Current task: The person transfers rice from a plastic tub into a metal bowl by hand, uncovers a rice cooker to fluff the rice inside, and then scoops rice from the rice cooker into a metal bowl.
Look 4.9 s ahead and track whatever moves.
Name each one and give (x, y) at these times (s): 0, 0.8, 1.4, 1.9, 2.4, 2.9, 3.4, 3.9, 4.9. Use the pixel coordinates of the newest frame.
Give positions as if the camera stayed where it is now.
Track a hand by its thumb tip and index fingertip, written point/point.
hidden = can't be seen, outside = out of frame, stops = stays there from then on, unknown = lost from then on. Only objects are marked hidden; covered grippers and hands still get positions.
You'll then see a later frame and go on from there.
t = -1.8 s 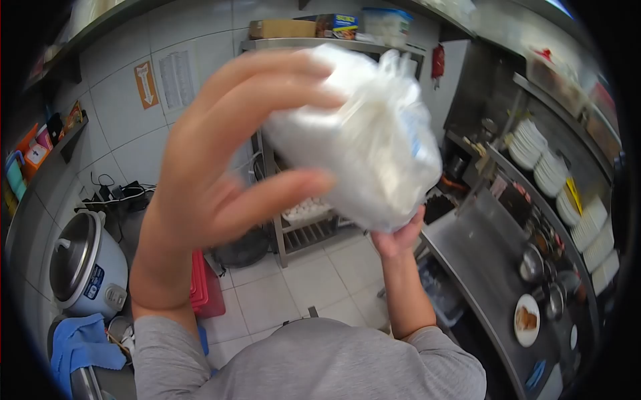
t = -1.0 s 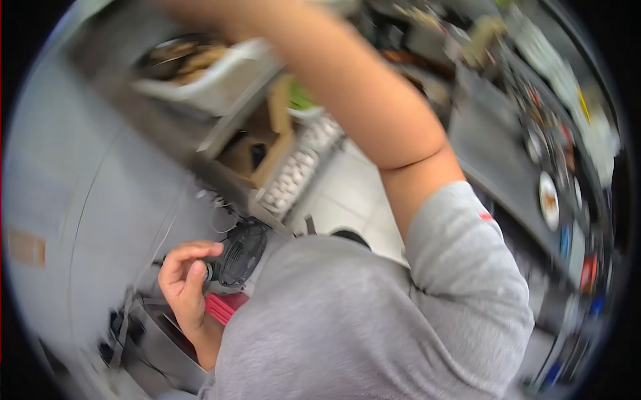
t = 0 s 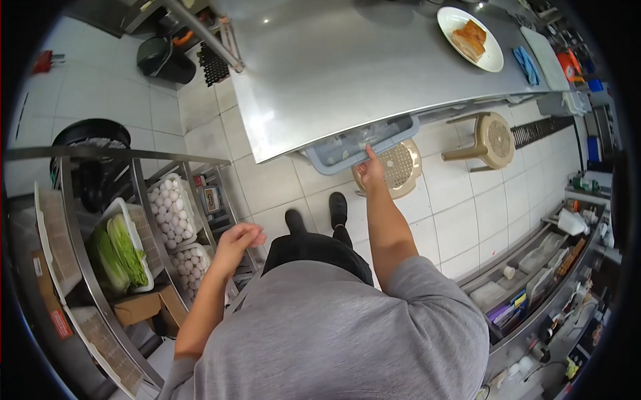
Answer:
gray plastic tub: (361, 146) (411, 248) (370, 117) (362, 60) (342, 54) stops
small metal bowl: hidden (391, 204) (317, 84) (289, 47) stops
clear plastic bag: hidden (442, 291) (433, 142) (449, 15) (347, 60) stops
small pile of cooked rice: hidden (431, 231) (378, 77) (350, 9) stops
left hand: (256, 227)/(261, 227) (354, 233)/(360, 228) (274, 110)/(281, 109) (267, 65)/(240, 38) (321, 37)/(319, 36) (312, 39)/(330, 22) (389, 61)/(394, 45) (393, 61)/(392, 52) (438, 94)/(434, 80)
right hand: (365, 144)/(364, 148) (424, 331)/(437, 327) (444, 201)/(456, 194) (477, 9)/(471, 2) (385, 62)/(389, 45) (387, 39)/(379, 22) (422, 26)/(384, 28) (414, 32)/(383, 28) (472, 18)/(426, 3)

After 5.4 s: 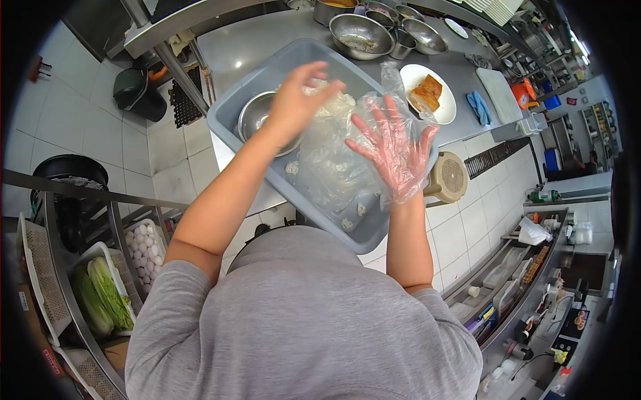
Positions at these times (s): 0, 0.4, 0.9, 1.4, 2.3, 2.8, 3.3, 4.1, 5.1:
small metal bowl: (262, 120) (262, 120) (262, 120) (262, 120) (262, 120) (275, 124) (286, 116) (244, 70) (246, 71)
clear plastic bag: (335, 165) (335, 165) (335, 165) (380, 113) (331, 79) (379, 47) (373, 27) (364, 32) (364, 32)
small pile of cooked rice: (338, 105) (338, 105) (338, 105) (338, 105) (338, 105) (338, 105) (338, 105) (258, 113) (296, 142)
left hand: (331, 80)/(325, 74) (389, 161)/(386, 140) (374, 186)/(384, 167) outside/(372, 380) (268, 195)/(290, 168) (255, 119)/(247, 105) (248, 108)/(247, 98) (222, 91)/(210, 89) (221, 91)/(210, 89)
right hand: (445, 126)/(385, 97) (450, 129)/(400, 93) (350, 126)/(366, 102) (418, 110)/(420, 96) (372, 91)/(374, 78) (419, 55)/(425, 45) (412, 34)/(409, 34) (272, 117)/(281, 111) (319, 126)/(324, 113)

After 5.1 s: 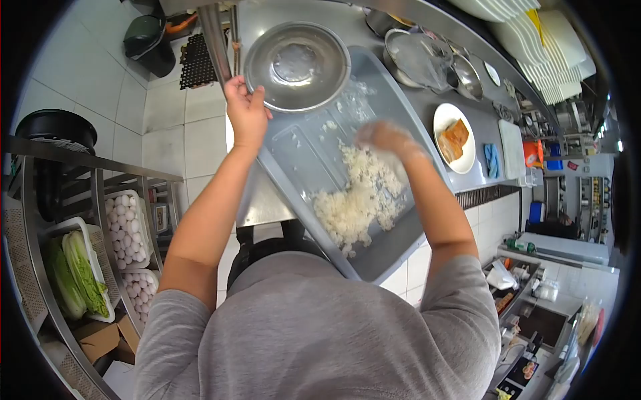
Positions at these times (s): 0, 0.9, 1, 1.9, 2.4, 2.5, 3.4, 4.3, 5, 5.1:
small metal bowl: (297, 68) (319, 107) (322, 122) (316, 138) (321, 141) (322, 144) (308, 103) (302, 96) (312, 103) (311, 106)
small pile of cooked rice: (359, 200) (364, 246) (366, 239) (365, 166) (374, 172) (361, 174) (306, 128) (314, 107) (336, 115) (337, 119)
left hand: (262, 84)/(248, 77) (283, 95)/(279, 81) (289, 103)/(288, 87) (282, 124)/(280, 108) (286, 128)/(283, 111) (286, 128)/(284, 112) (266, 102)/(260, 88) (260, 96)/(251, 79) (270, 95)/(266, 78) (272, 98)/(268, 82)
right hand: (355, 153)/(360, 138) (345, 226)/(337, 222) (357, 206)/(348, 208) (361, 232)/(369, 225) (349, 252)/(345, 242) (356, 247)/(343, 236) (323, 176)/(332, 168) (296, 198)/(295, 189) (369, 155)/(376, 148) (380, 183)/(394, 182)

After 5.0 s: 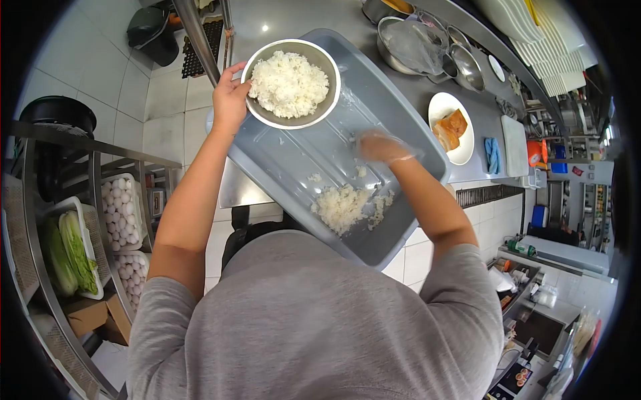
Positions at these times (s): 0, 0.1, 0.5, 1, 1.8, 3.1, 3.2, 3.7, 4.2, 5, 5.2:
small metal bowl: (291, 84) (292, 87) (295, 92) (295, 96) (321, 133) (305, 110) (304, 115) (307, 124) (318, 131) (295, 109) (295, 116)
small pile of cooked rice: (289, 84) (290, 87) (293, 93) (293, 97) (318, 133) (306, 109) (306, 114) (308, 124) (320, 131) (293, 107) (294, 115)
left hand: (250, 77)/(248, 61) (253, 80)/(250, 65) (257, 82)/(255, 66) (259, 84)/(256, 68) (287, 117)/(289, 98) (266, 106)/(261, 93) (266, 108)/(262, 95) (271, 115)/(269, 101) (284, 119)/(281, 105) (250, 105)/(246, 88) (255, 111)/(250, 94)
right hand: (353, 138)/(362, 132) (364, 167)/(381, 168) (348, 187)/(356, 188) (347, 225)/(350, 223) (389, 138)/(372, 144) (327, 197)/(321, 189) (353, 212)/(350, 206) (363, 229)/(367, 227) (373, 143)/(370, 130) (320, 183)/(317, 174) (367, 143)/(365, 140)

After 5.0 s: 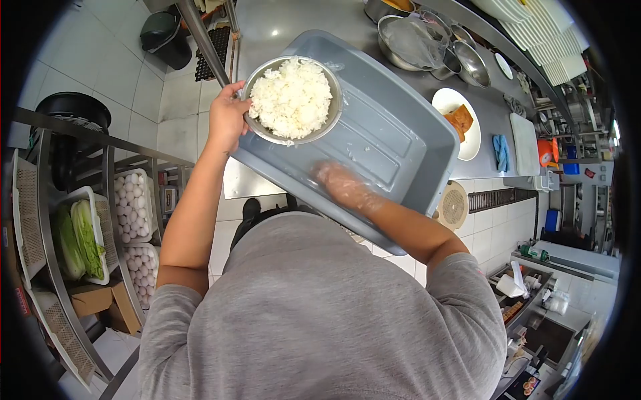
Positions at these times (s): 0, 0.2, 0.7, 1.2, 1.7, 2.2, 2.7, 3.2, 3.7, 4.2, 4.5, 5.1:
small metal bowl: (292, 101) (292, 107) (320, 47) (276, 25) (281, 37) (281, 37) (281, 37) hidden hidden hidden hidden hidden
small pile of cooked rice: (290, 99) (291, 106) (318, 47) (276, 25) (281, 38) (281, 38) (281, 38) hidden hidden hidden hidden hidden
left hand: (250, 98)/(247, 82) (254, 102)/(251, 88) (276, 45)/(270, 33) (253, 26)/(245, 23) (333, 59)/(334, 49) (415, 209)/(412, 199) (416, 361)/(423, 353) outside outside outside outside outside
right hand: (321, 174)/(318, 166) (363, 133)/(362, 130) (378, 156)/(386, 140) (381, 187)/(394, 173) (361, 174)/(377, 161) (436, 263)/(436, 236) outside outside outside outside outside outside

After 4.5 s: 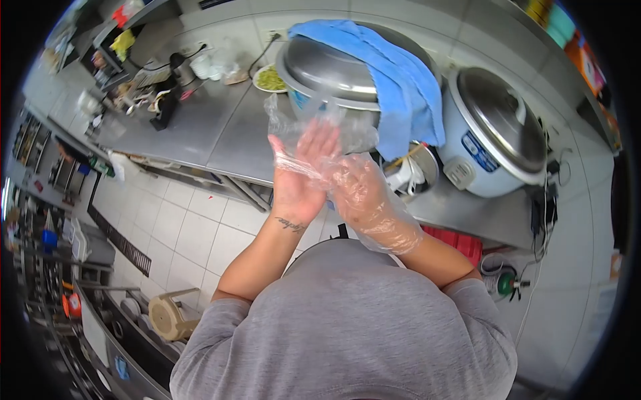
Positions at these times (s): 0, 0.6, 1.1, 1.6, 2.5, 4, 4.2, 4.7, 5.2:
large steel rice cooker lid: (353, 68) (353, 68) (353, 68) (346, 68) (299, 53) (209, 123) stops
blue towel: (396, 75) (396, 75) (396, 75) (375, 50) (337, 7) (201, 108) stops
black power cord with plug: (269, 46) (269, 46) (269, 46) (269, 46) (203, 92) (261, 117) (261, 117) hidden hidden
left hand: (271, 135)/(315, 122) (219, 66)/(252, 38) (228, 30)/(240, 32) (266, 53)/(267, 52) (217, 96)/(220, 95) (224, 61)/(227, 52) (341, 44)/(347, 36) (401, 55)/(397, 57) (389, 66)/(393, 68)
right hand: (341, 178)/(330, 167) (284, 101)/(273, 94) (296, 33)/(301, 21) (345, 22)/(356, 20) outside (317, 25)/(330, 21) (387, 54)/(406, 63) (386, 68)/(398, 65) (392, 70)/(397, 70)

